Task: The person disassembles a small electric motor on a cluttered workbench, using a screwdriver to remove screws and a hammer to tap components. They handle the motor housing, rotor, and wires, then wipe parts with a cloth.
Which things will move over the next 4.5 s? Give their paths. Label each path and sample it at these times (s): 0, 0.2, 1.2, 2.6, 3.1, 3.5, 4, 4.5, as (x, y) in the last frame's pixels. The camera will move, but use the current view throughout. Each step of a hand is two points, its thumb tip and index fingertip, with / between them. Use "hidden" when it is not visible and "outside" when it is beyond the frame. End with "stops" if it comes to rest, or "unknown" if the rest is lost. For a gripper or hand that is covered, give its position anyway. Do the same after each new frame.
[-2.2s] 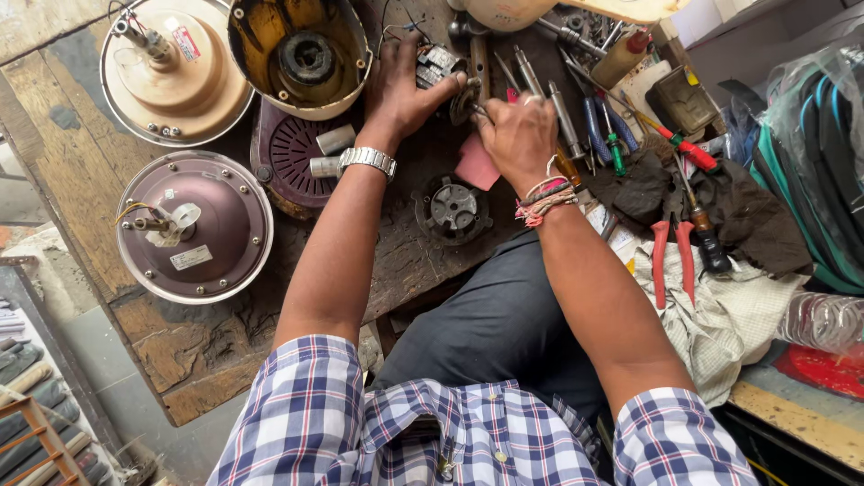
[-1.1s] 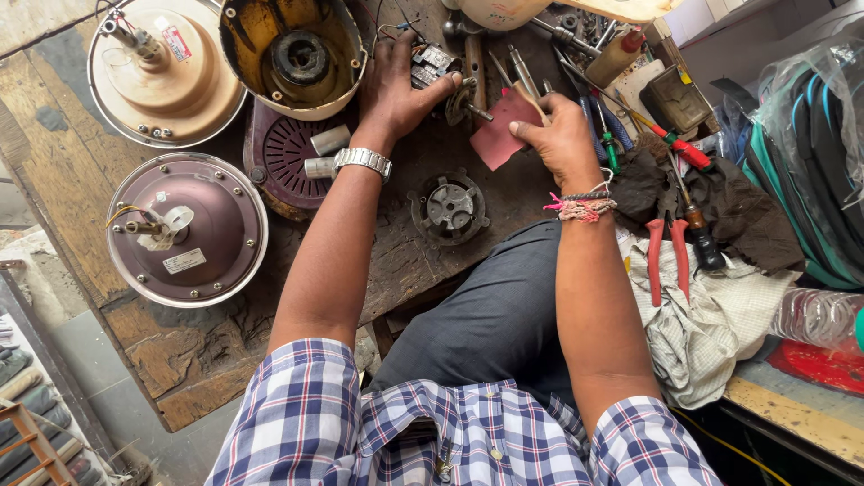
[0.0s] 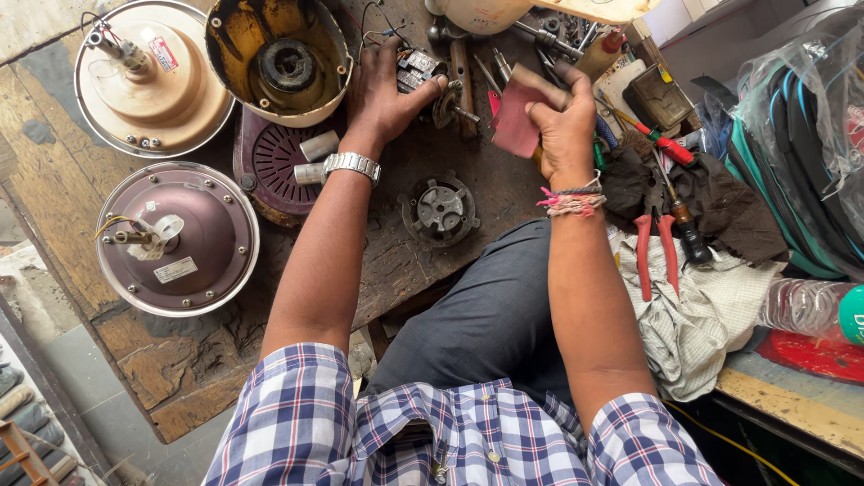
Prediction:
red sandpaper piece: (521, 115) (522, 99) (509, 111) (470, 122) (458, 124) (468, 122) (461, 114) (467, 130)
right hand: (531, 106)/(551, 71) (535, 95)/(545, 82) (522, 126)/(528, 62) (481, 136)/(471, 115) (475, 139)/(460, 117) (483, 143)/(470, 117) (474, 134)/(458, 114) (479, 144)/(463, 122)

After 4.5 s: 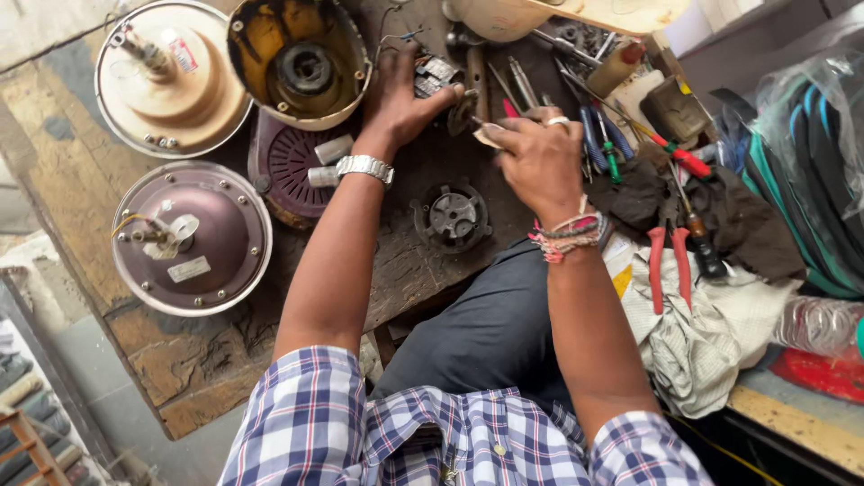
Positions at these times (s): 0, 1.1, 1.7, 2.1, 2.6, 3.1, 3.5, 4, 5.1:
red sandpaper piece: (487, 136) (488, 150) (483, 169) (482, 152) (478, 161) (478, 151) (485, 146) (476, 169) (471, 157)
right hand: (499, 150)/(483, 128) (509, 136)/(496, 116) (483, 129)/(496, 123) (482, 122)/(487, 117) (482, 114)/(488, 122) (482, 119)/(490, 122) (479, 120)/(489, 126) (476, 122)/(489, 121) (471, 118)/(477, 112)

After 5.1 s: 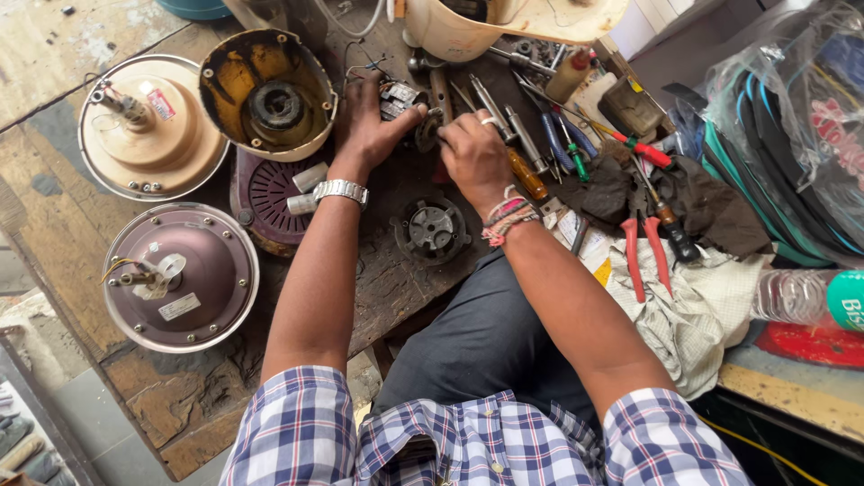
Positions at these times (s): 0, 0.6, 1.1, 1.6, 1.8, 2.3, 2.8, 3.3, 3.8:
red sandpaper piece: (441, 173) (437, 174) (456, 185) (453, 188) (447, 189) (444, 188) (437, 180) (430, 178) (439, 183)
right hand: (437, 137)/(443, 132) (433, 129)/(443, 135) (449, 138)/(460, 136) (445, 140)/(454, 140) (444, 135)/(454, 144) (436, 139)/(446, 138) (434, 128)/(446, 143) (432, 131)/(444, 144) (437, 143)/(445, 133)

